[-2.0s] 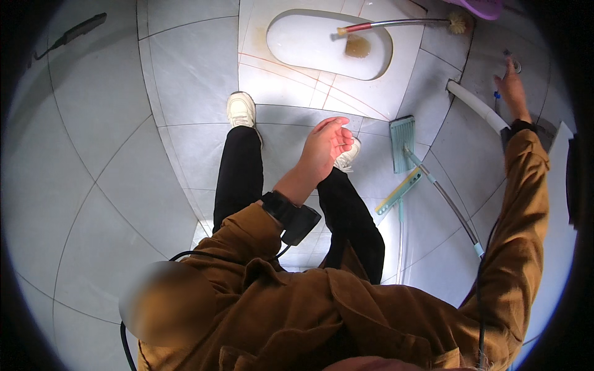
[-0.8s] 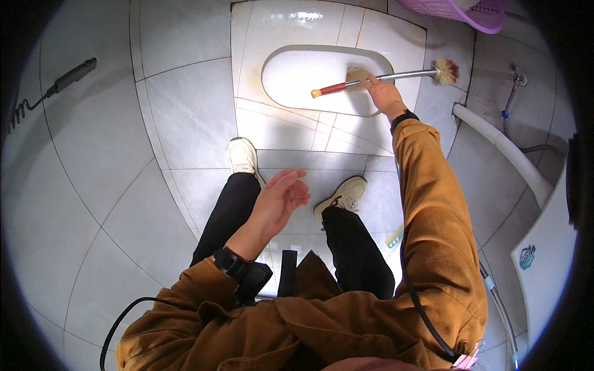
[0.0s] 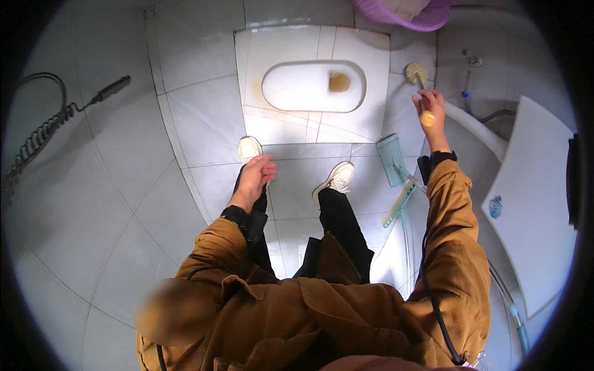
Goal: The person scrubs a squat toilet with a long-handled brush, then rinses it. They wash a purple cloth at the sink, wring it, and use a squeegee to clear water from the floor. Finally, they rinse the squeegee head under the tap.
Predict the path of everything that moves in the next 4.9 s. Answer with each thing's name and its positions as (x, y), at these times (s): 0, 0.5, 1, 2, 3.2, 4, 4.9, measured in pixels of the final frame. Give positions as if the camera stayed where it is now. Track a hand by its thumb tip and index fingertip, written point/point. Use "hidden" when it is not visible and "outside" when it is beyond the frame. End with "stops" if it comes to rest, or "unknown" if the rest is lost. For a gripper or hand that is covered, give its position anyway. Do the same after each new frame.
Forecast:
long-handled toilet brush: (422, 93) (458, 61) (447, 34) stops
left hand: (264, 157)/(269, 156) (190, 159)/(194, 158) (224, 178)/(229, 176) (395, 180)/(387, 179) (409, 305)/(408, 301) (387, 325)/(386, 322) (377, 327)/(376, 324)
right hand: (415, 99)/(419, 92) (464, 56)/(466, 59) (461, 43)/(466, 50) (369, 296)/(372, 288) (338, 337)/(339, 331) (368, 352)/(371, 349) (404, 343)/(410, 340)

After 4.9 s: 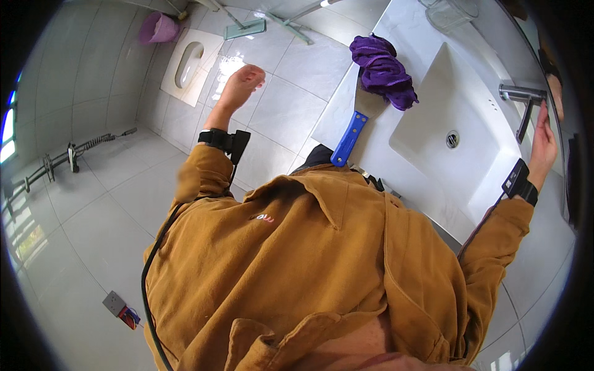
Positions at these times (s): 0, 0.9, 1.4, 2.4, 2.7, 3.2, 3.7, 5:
purple cloth: (383, 70) (391, 75) (472, 76) (460, 135) (448, 127) (459, 134) (447, 143) (441, 133)
left hand: (262, 75)/(263, 76) (370, 65)/(378, 44) (455, 78)/(441, 50) (451, 116)/(439, 110) (435, 110)/(433, 111) (444, 113)/(441, 114) (438, 107)/(436, 109) (423, 101)/(425, 104)
right hand: (547, 125)/(547, 108) (474, 163)/(471, 154) (436, 134)/(439, 136) (460, 146)/(459, 144) (437, 121)/(436, 120) (463, 130)/(475, 126) (480, 129)/(488, 133) (435, 124)/(443, 115)

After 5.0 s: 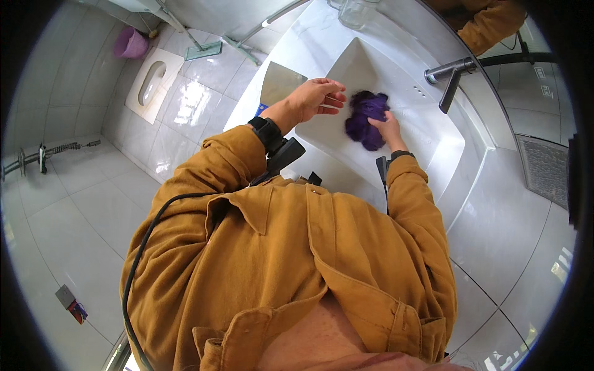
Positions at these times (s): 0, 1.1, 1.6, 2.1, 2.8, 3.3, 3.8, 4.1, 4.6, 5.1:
purple cloth: (367, 119) (380, 120) (367, 126) (362, 117) (370, 128) (116, 54) (67, 92) (68, 91) (65, 81) (63, 67)
left hand: (339, 85)/(342, 90) (357, 88)/(358, 93) (348, 78)/(352, 82) (138, 89)/(147, 84) (112, 157)/(119, 151) (120, 116)/(139, 111) (59, 75)/(68, 68) (56, 81)/(64, 76) (50, 83)/(54, 80) (52, 63)/(60, 60)
right hand: (370, 120)/(379, 113) (393, 125)/(391, 124) (374, 118)/(382, 109) (372, 130)/(382, 107) (394, 107)/(388, 103) (157, 6)/(161, 7) (59, 80)/(67, 67) (53, 85)/(59, 76) (55, 69)/(60, 76) (57, 55)/(58, 66)

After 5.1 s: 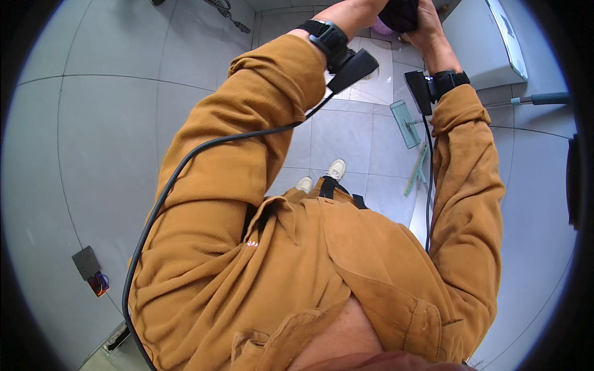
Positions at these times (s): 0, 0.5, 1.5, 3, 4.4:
purple cloth: (399, 14) (388, 9) (402, 112) (371, 333) (373, 316)
left hand: outside outside (404, 120)/(419, 63) (382, 352)/(394, 346) (371, 281)/(381, 270)

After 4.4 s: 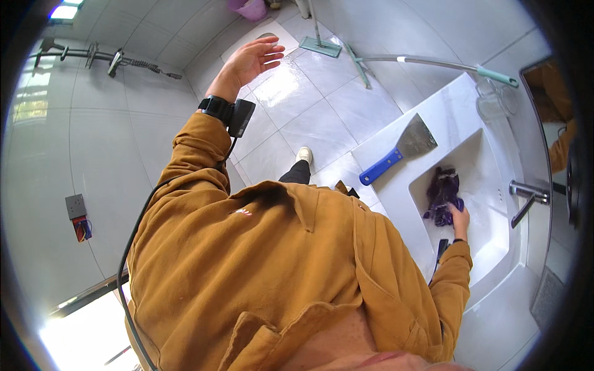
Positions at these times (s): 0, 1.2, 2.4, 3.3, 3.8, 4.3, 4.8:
purple cloth: (444, 196) outside (163, 10) (165, 18) (171, 18) (166, 5) outside
left hand: (268, 43)/(278, 40) (180, 16)/(187, 12) (149, 11)/(158, 6) (149, 13)/(155, 15) (159, 14)/(159, 19) (161, 1)/outside outside
right hand: (450, 207)/(461, 204) outside (155, 5)/(157, 7) (153, 14)/(154, 13) (162, 13)/(163, 12) outside outside

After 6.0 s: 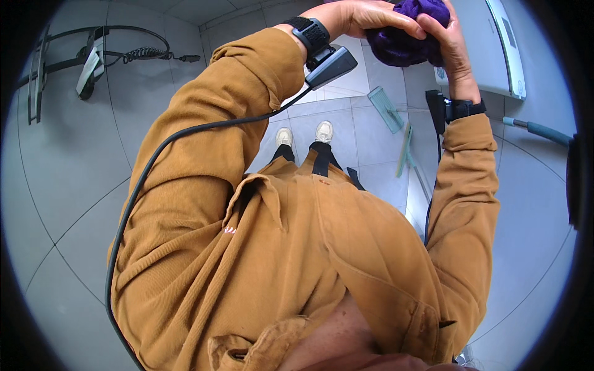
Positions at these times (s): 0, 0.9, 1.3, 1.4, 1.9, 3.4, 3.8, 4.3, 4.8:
purple cloth: (407, 35) (410, 43) (411, 30) (410, 36) (400, 51) (396, 51) (389, 50) (424, 178) (424, 321)
left hand: (419, 26)/(425, 33) (435, 45)/(436, 37) (421, 29)/(421, 24) (416, 46)/(409, 27) (402, 64)/(396, 22) (403, 68)/(393, 55) (391, 74)/(387, 55) (395, 177)/(418, 161) (351, 97)/(353, 86)
right hand: (417, 17)/outside (436, 11)/outside (440, 50)/(403, 20) (443, 52)/(411, 23) (405, 36)/(411, 39) (409, 28)/(411, 22) (392, 49)/(401, 40) (430, 186)/(429, 170) (425, 333)/(428, 328)

